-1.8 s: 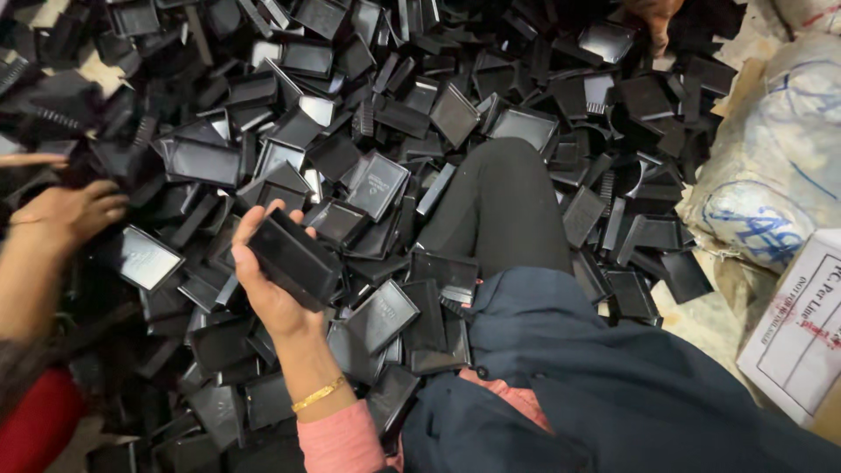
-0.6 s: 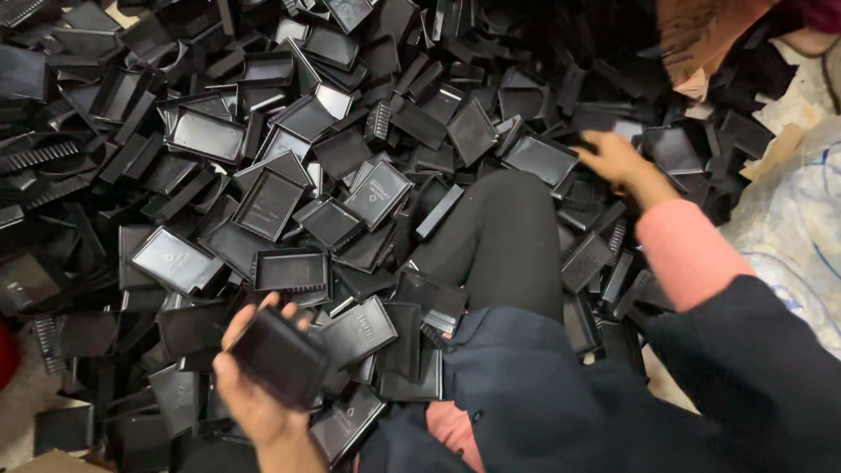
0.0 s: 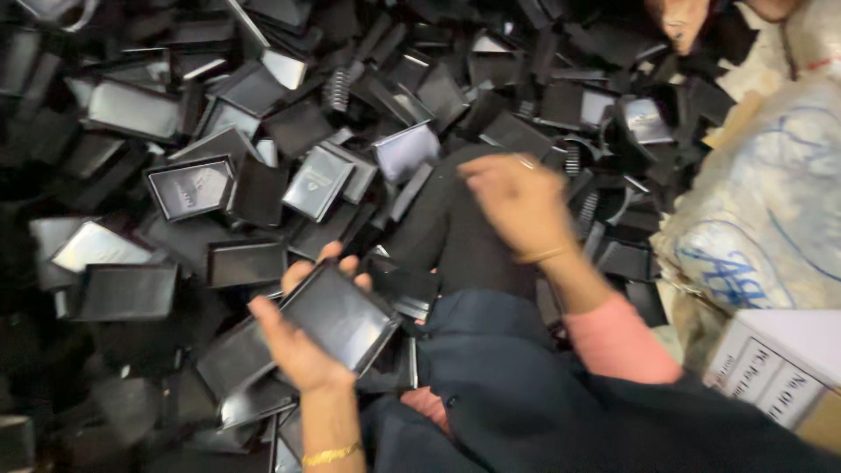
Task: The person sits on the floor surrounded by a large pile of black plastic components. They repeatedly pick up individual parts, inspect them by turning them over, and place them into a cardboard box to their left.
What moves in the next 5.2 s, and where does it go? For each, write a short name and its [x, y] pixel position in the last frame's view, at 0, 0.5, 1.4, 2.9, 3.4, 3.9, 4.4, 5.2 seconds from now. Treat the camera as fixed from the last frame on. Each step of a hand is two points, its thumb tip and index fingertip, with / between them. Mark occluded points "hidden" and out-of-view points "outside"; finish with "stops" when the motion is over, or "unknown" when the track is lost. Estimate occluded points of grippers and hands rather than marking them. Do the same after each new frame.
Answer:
black plastic tray: [336, 317] [403, 289] [519, 240] [368, 225] hidden hidden hidden hidden
black plastic lid: hidden [488, 143] [546, 216] [392, 213] hidden hidden hidden hidden
black plastic tray: hidden hidden hidden hidden hidden [342, 341] [309, 322] [309, 319]
black plastic lid: hidden hidden hidden hidden hidden hidden [242, 199] [315, 299]
left hand: [258, 301]/[311, 267] [529, 290]/[536, 290] [507, 280]/[515, 266] [368, 314]/[374, 261] [349, 285]/[357, 255] [274, 322]/[325, 276] [231, 337]/[262, 280] [241, 321]/[273, 266]
right hand: [493, 191]/[481, 178] [521, 201]/[516, 183] [572, 233]/[576, 204] [551, 219]/[549, 198] [541, 194]/[575, 134] [484, 147]/[490, 95] [265, 228]/[248, 180] [356, 337]/[327, 284]

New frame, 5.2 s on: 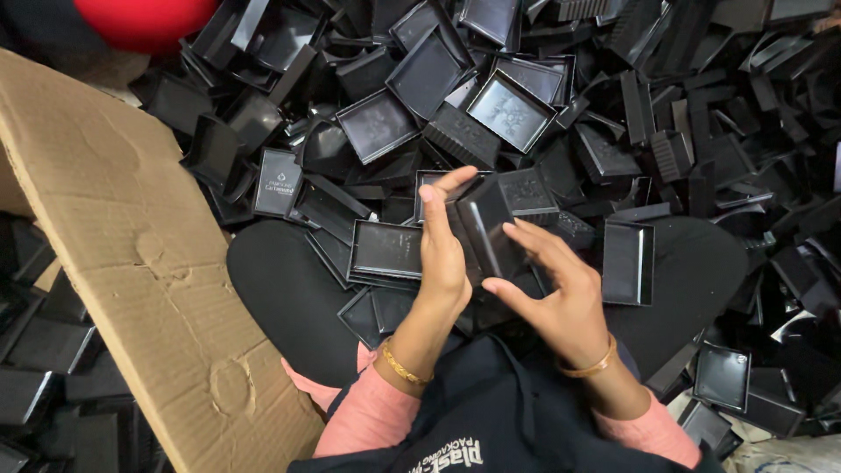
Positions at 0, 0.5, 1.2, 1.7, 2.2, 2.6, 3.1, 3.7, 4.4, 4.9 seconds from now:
black plastic tray: [463, 236] [498, 265] hidden hidden hidden hidden hidden hidden hidden hidden
black plastic lid: [491, 229] [509, 255] hidden hidden hidden hidden hidden hidden hidden hidden
ribbed black plastic tray: hidden hidden hidden [386, 193] [342, 226] [405, 230] [437, 249] [458, 264] hidden hidden
black plastic lid: hidden hidden [407, 312] [407, 312] [388, 315] [416, 290] [466, 245] [468, 264] hidden hidden
black plastic tray: hidden hidden hidden hidden hidden hidden [358, 233] [358, 233] [358, 233] [370, 182]
black plastic lid: hidden hidden hidden hidden hidden hidden hidden hidden [388, 288] [409, 281]
left hand: [423, 191]/[472, 174] [501, 217]/[472, 217] [253, 205]/[326, 195] [364, 217]/[325, 167] [264, 207]/[321, 158] [339, 187]/[404, 158] [384, 192]/[444, 180] [428, 206]/[437, 211] [286, 192]/[310, 186] [343, 180]/[331, 162]
right hand: [492, 285]/[513, 226] [536, 278]/[511, 254] [478, 221]/[477, 196] [539, 236]/[547, 230] [416, 340]/[401, 297] [390, 332]/[379, 300] [468, 262]/[480, 189] [486, 271]/[463, 244] [421, 284]/[420, 247] [435, 280]/[433, 251]

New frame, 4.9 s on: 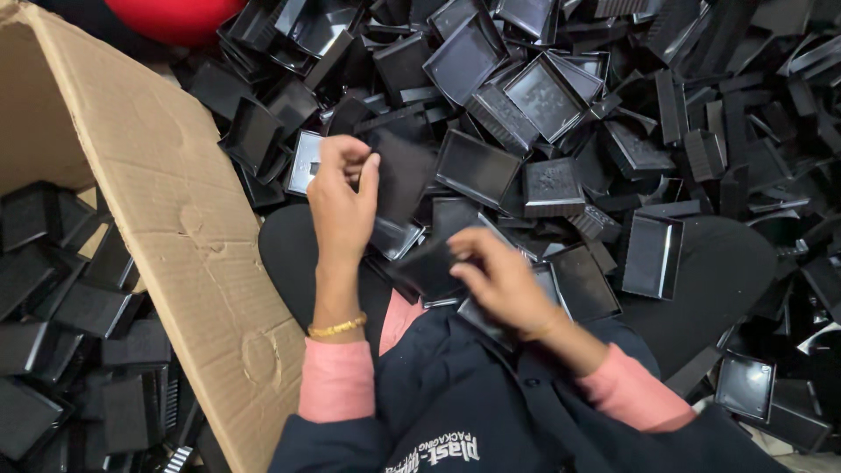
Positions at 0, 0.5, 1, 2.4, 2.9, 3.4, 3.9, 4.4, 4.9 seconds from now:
black plastic tray: [398, 171] [457, 231] [469, 232] hidden hidden hidden hidden hidden hidden
black plastic lid: [431, 269] [492, 218] [482, 227] hidden hidden hidden hidden hidden hidden
glossy black plastic tray: hidden hidden hidden [378, 212] [428, 238] [454, 230] [458, 235] [464, 220] [481, 242]
glossy black plastic lid: [477, 168] [477, 168] [477, 168] hidden [525, 193] [481, 211] [479, 231] [482, 220] [495, 237]
left hand: [371, 168]/[361, 150] [462, 214]/[464, 173] [432, 188]/[473, 178] [358, 191]/[308, 140] [405, 178]/[426, 158] [418, 174]/[453, 153] [432, 168]/[471, 167] [416, 162]/[461, 151] [434, 174]/[449, 192]
right hand: [456, 270]/[456, 242] [485, 257]/[507, 205] [487, 271]/[494, 225] [425, 231]/[447, 185] [526, 176]/[549, 148] [484, 255]/[498, 192] [488, 269]/[482, 217] [494, 259]/[499, 206] [514, 246]/[493, 231]

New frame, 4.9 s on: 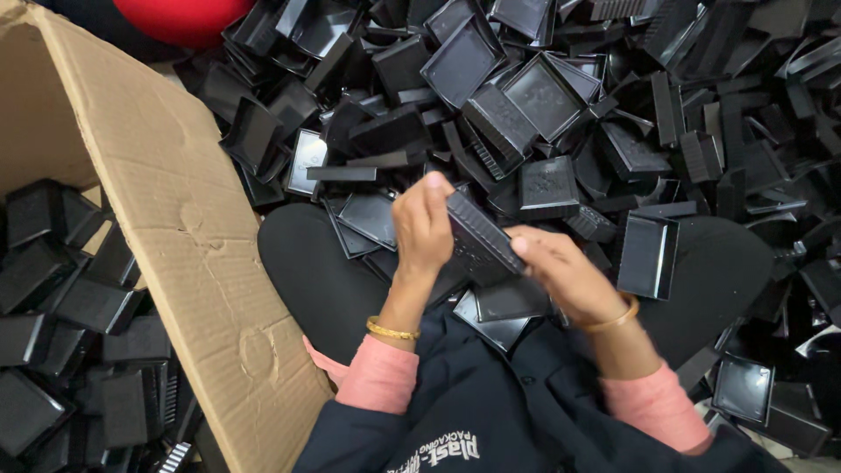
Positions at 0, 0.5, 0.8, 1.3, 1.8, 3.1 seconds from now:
glossy black plastic tray: [478, 242] [309, 255] hidden hidden hidden hidden
glossy black plastic lid: [488, 234] [317, 253] hidden hidden hidden hidden
black plastic tray: hidden hidden hidden [454, 167] [456, 188] hidden
ribbed black plastic lid: [501, 121] [501, 121] [492, 116] [509, 160] [471, 184] hidden
left hand: [432, 173]/[447, 192] [305, 168]/[338, 172] [378, 184]/[384, 140] [428, 174]/[397, 117] [417, 167]/[446, 135] [310, 170]/[335, 150]
right hand: [511, 246]/[491, 231] [492, 204]/[482, 171] [490, 147]/[513, 105] [516, 195]/[516, 142] [472, 236]/[485, 174] [503, 208]/[526, 147]

